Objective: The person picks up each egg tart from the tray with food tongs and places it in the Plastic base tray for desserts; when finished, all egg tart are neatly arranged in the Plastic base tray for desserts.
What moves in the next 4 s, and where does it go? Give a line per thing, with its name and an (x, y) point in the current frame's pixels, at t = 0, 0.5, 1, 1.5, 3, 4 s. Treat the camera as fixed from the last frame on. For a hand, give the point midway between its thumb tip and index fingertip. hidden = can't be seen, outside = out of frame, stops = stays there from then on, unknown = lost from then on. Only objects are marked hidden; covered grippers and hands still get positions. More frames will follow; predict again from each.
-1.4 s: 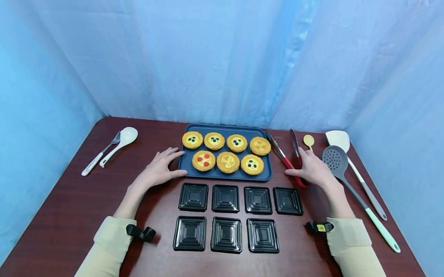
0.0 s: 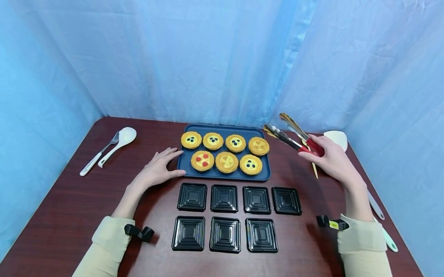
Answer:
red-handled metal tongs: (298, 141) (291, 146) (285, 151) (284, 152) (284, 153) (264, 152)
egg tart with yellow fruit wedges: (259, 146) (259, 146) (259, 146) (259, 146) (259, 146) (234, 146)
right hand: (305, 145) (298, 152) (296, 154) (294, 156) (294, 157) (275, 157)

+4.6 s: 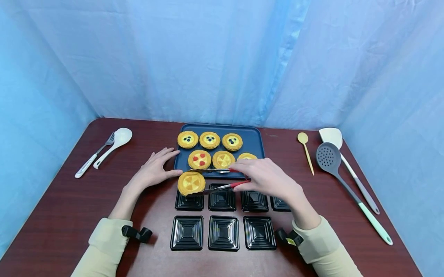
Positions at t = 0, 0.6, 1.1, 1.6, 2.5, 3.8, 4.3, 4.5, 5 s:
red-handled metal tongs: (222, 179) (220, 185) (220, 185) (220, 186) (219, 186) (272, 163) (278, 164) stops
egg tart with yellow fruit wedges: (191, 184) (190, 191) stops
right hand: (235, 180) (232, 186) (231, 186) (231, 187) (231, 187) (281, 167) (290, 168) stops

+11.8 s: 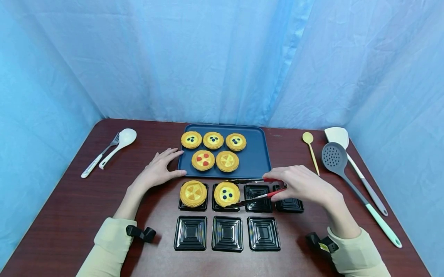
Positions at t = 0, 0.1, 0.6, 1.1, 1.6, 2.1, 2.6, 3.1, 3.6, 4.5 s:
red-handled metal tongs: (259, 189) (259, 188) (263, 178) (256, 161) stops
right hand: (269, 189) (269, 189) (275, 178) (269, 162) stops

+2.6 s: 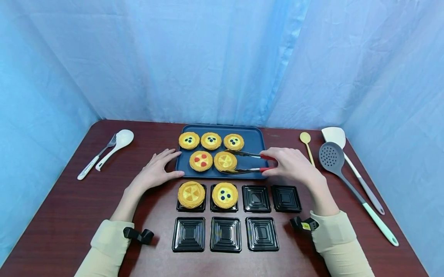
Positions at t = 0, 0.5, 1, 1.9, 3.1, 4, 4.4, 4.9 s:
red-handled metal tongs: (252, 163) (252, 163) (252, 162) (252, 163) (290, 186) (290, 190) stops
egg tart with yellow fruit wedges: (225, 162) (225, 161) (225, 162) (226, 162) (258, 186) (257, 194) stops
right hand: (264, 164) (264, 164) (264, 164) (265, 164) (304, 188) stops

